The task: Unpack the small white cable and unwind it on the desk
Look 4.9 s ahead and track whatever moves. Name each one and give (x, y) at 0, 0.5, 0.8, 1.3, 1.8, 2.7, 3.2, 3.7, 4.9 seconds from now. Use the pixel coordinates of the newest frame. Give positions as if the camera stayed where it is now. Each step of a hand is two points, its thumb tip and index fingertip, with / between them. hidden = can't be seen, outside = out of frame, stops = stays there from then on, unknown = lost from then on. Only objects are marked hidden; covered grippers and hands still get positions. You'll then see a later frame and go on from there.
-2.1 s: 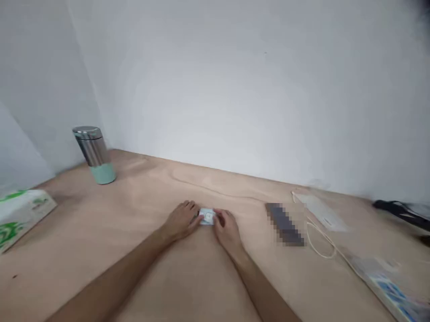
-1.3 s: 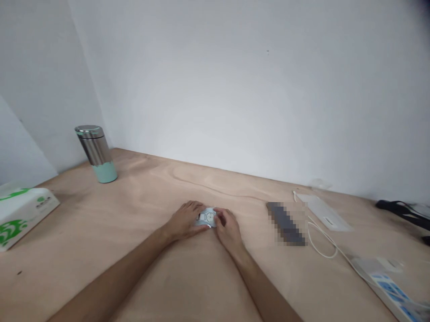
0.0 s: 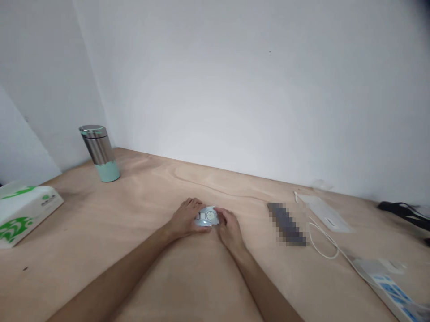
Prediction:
small clear plastic bag with white label: (207, 216) (209, 210) (210, 207) (210, 208) (211, 210) (213, 212) stops
left hand: (209, 230)/(209, 208) (206, 210)/(203, 205) (204, 211)/(202, 203) (202, 213)/(202, 194) (202, 214)/(205, 196) (204, 214)/(204, 209) (204, 213)/(204, 209) stops
right hand: (220, 218)/(213, 209) (217, 214)/(215, 208) (220, 209)/(217, 208) (219, 210)/(218, 206) (219, 210)/(219, 203) (223, 212)/(223, 203) (227, 219)/(218, 208) (224, 215)/(219, 206) (224, 217)/(217, 210)

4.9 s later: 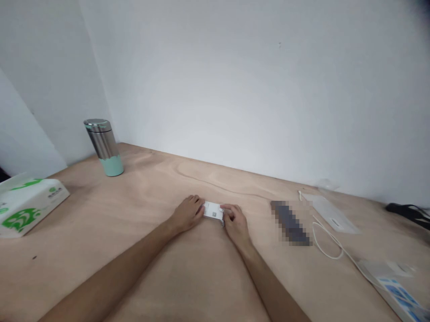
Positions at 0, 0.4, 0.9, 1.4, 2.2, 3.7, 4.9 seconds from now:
right hand: (227, 214)/(220, 207) (228, 213)/(220, 208) (227, 217)/(221, 201) (225, 215)/(221, 201) (227, 219)/(222, 201) (233, 209)/(233, 201) (243, 203)/(241, 206)

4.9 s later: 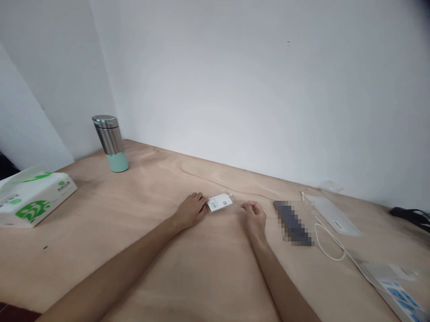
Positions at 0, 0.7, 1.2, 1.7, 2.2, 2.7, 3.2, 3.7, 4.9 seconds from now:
small clear plastic bag with white label: (220, 202) (222, 206) (221, 211) (217, 209) (213, 208) (216, 205) (227, 202) (227, 202) (223, 204)
left hand: (206, 206)/(208, 203) (205, 206)/(207, 205) (213, 218)/(218, 206) (210, 214)/(214, 204) (198, 211)/(212, 197) (205, 205)/(211, 197) (204, 204)/(207, 191) (220, 197)/(219, 202) (212, 189)/(218, 194)
right hand: (245, 202)/(244, 205) (239, 204)/(240, 209) (240, 201)/(237, 216) (230, 204)/(224, 210) (225, 215)/(217, 209) (227, 215)/(221, 204) (237, 204)/(235, 204) (238, 205)/(235, 206) (244, 203)/(235, 204)

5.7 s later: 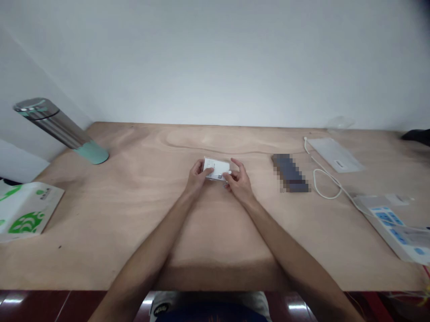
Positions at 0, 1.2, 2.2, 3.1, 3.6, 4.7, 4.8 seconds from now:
small clear plastic bag with white label: (216, 170) (222, 187) (216, 186) (220, 172) (224, 169) (201, 159) (201, 159)
small coiled white cable: hidden hidden hidden hidden (250, 166) (223, 170) (224, 170)
left hand: (213, 168)/(210, 163) (221, 172)/(221, 179) (218, 169)/(218, 176) (216, 171)/(214, 167) (215, 175)/(214, 164) (215, 166)/(210, 168) (216, 168)/(210, 168)
right hand: (224, 172)/(231, 158) (232, 167)/(232, 167) (227, 172)/(225, 173) (235, 168)/(233, 170) (262, 161)/(258, 164) (232, 165)/(225, 165) (235, 164)/(224, 165)

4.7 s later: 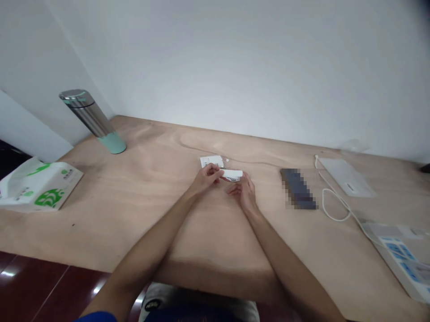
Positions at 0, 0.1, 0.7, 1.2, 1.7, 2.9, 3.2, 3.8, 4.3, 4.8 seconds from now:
left hand: (225, 170)/(219, 172) (226, 172)/(219, 172) (225, 174)/(222, 169) (226, 176)/(220, 171) (225, 175)/(227, 169) (223, 177)/(223, 167) (223, 174)/(224, 169) (222, 178)/(221, 166) (225, 181)/(226, 173) (227, 182)/(227, 173)
right hand: (242, 172)/(234, 171) (244, 172)/(233, 171) (235, 173)/(233, 170) (234, 175)/(232, 172) (236, 174)/(232, 173) (236, 174)/(232, 169) (237, 175)/(232, 173) (232, 176)/(233, 171) (231, 177)/(232, 171) (229, 177)/(229, 174)

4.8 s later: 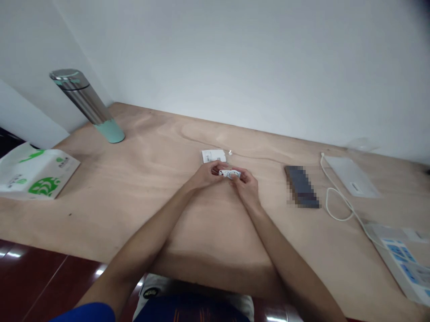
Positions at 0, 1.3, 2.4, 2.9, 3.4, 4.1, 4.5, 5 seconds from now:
left hand: (229, 177)/(229, 167) (223, 174)/(229, 167) (221, 172)/(228, 167) (224, 174)/(225, 168) (224, 176)/(227, 163) (226, 168)/(226, 163) stops
right hand: (231, 172)/(232, 168) (235, 173)/(235, 166) (236, 169)/(233, 170) (238, 169)/(235, 169) (238, 169)/(235, 171) (237, 171)/(239, 163) (233, 172)/(233, 168) (234, 171)/(232, 168)

